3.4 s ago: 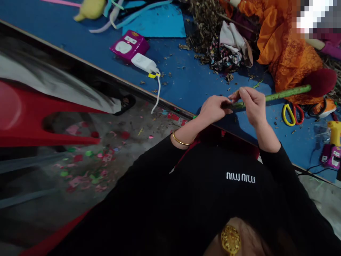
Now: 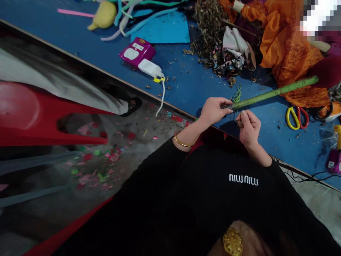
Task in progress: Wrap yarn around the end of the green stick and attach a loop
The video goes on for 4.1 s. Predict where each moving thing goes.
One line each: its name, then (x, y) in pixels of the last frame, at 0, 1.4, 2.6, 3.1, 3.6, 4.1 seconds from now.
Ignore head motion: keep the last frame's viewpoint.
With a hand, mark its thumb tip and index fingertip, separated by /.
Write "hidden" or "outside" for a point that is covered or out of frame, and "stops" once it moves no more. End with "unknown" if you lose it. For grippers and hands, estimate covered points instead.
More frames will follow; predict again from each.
green stick with dark red head: (272, 94) (270, 104) (280, 90) (274, 87) (270, 96) (275, 100)
small bundle of green yarn: (237, 94) (236, 104) (242, 80) (235, 102) (233, 121) (240, 118)
right hand: (243, 112)/(237, 122) (230, 77)/(230, 92) (247, 111)/(251, 106) (243, 121)/(236, 128) (243, 117)/(238, 128) (246, 97)/(242, 110)

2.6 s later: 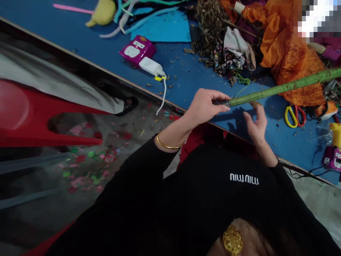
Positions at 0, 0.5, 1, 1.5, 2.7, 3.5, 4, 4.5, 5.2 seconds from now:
green stick with dark red head: (280, 89) (273, 86) (269, 95) (274, 99) (267, 103) (274, 94) (271, 101) (269, 103) (269, 103)
small bundle of green yarn: (243, 80) (237, 100) (234, 118) (243, 116) (245, 50) (240, 64) (241, 117) (241, 133) (242, 107)
left hand: (228, 109)/(231, 101) (230, 107)/(231, 101) (230, 110)/(232, 105) (230, 112)/(232, 107) (229, 113)/(233, 107) (241, 106)/(238, 104) (237, 113)/(237, 107) (231, 113)/(233, 108) unknown
right hand: (248, 110)/(251, 105) (245, 119)/(238, 126) (244, 115)/(239, 126) (249, 95)/(243, 108) (262, 58)/(261, 68) (234, 107)/(234, 99) (248, 119)/(244, 125) (249, 117)/(245, 128) (247, 83)/(242, 100)

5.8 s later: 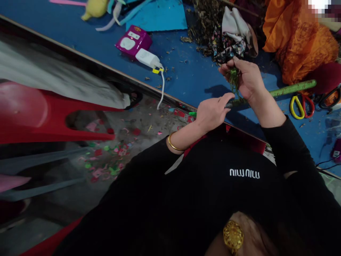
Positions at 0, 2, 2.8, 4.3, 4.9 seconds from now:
green stick with dark red head: (273, 93) (265, 97) (271, 87) (268, 91) (271, 92)
small bundle of green yarn: (233, 75) (229, 94) (228, 107) (233, 105) (237, 106)
left hand: (228, 110)/(232, 99) (227, 111)/(232, 103) (229, 96)/(231, 90) (225, 104)/(230, 97) (229, 104)/(231, 99)
right hand: (229, 41)/(232, 64) outside (232, 106)/(231, 115) (246, 101)/(241, 115) (252, 99)/(244, 114)

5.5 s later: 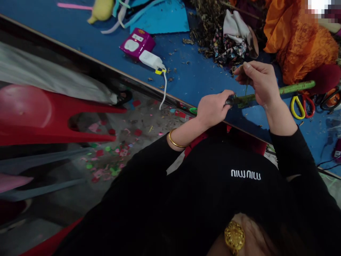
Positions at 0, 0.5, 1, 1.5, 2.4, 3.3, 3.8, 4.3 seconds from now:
green stick with dark red head: (280, 90) (275, 93) (265, 96) (269, 95) (271, 91) (270, 91) (279, 91) (271, 94)
small bundle of green yarn: (241, 100) (241, 101) (282, 100) (231, 49) (231, 120) (236, 123) (242, 88) (236, 86)
left hand: (228, 106)/(233, 95) (229, 106)/(234, 100) (229, 108)/(233, 102) (230, 109)/(233, 104) (231, 101)/(234, 96) (231, 103)/(234, 98) (227, 105)/(229, 99) (229, 106)/(232, 98)
right hand: (238, 60)/(237, 74) (236, 69)/(234, 79) (266, 78)/(268, 87) (261, 66)/(270, 46) (242, 118)/(241, 123) (253, 109)/(247, 123) (237, 58)/(235, 80) (229, 62)/(229, 75)

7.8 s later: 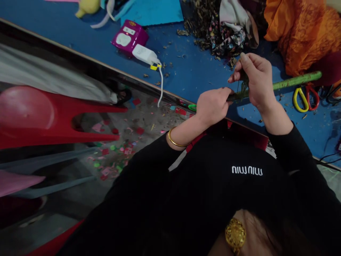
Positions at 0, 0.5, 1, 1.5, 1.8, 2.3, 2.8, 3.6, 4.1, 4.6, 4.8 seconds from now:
green stick with dark red head: (275, 87) (273, 87) (265, 90) (272, 85) (274, 81) (272, 86) (273, 86) (271, 86) (272, 87) (270, 86) (270, 86)
small bundle of green yarn: (243, 89) (238, 86) (257, 88) (195, 78) hidden hidden hidden (234, 105) (264, 122) (257, 125) (252, 128)
left hand: (228, 101)/(231, 95) (230, 103)/(233, 96) (229, 104)/(232, 97) (230, 98)/(231, 94) (229, 92)/(232, 89) (227, 100)/(229, 98) (231, 101)/(230, 97) (235, 98)/(231, 102) (229, 96)/(226, 100) (228, 95)/(227, 92) (230, 95)/(228, 91)
right hand: (239, 38)/(238, 70) (223, 48)/(228, 72) (243, 75)/(242, 70) (244, 98)/(246, 101) (225, 94)/(227, 96) (251, 94)/(242, 108) (248, 100)/(244, 115) (245, 103)/(241, 114) (266, 120)/(263, 118) (259, 120)/(258, 121) (254, 122)/(254, 123)

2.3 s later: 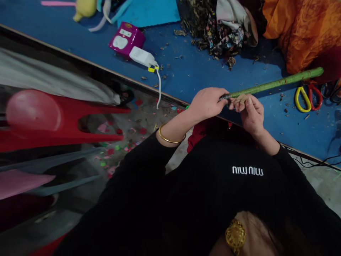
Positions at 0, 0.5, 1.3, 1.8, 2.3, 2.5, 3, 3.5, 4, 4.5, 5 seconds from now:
small bundle of green yarn: hidden hidden (233, 107) (263, 123) (256, 127) (251, 129) (249, 124) (249, 122) (245, 116) (236, 107) (236, 112)
left hand: (225, 100)/(228, 98) (230, 102)/(229, 98) (233, 99)/(230, 104) (228, 97)/(225, 101) (227, 95)/(226, 93) (229, 95)/(227, 91) (246, 123)/(248, 117) (244, 118)/(244, 118) (238, 104)/(232, 107) (235, 97)/(227, 102) (236, 100)/(228, 104)
right hand: (249, 96)/(241, 110) (247, 101)/(243, 117) (243, 105)/(239, 116) (266, 121)/(263, 119) (259, 122)/(258, 123) (254, 124)/(254, 124) (250, 120)/(251, 121) (251, 118)/(250, 119) (255, 115)/(255, 122) (271, 112)/(267, 108) (240, 109)/(241, 110)

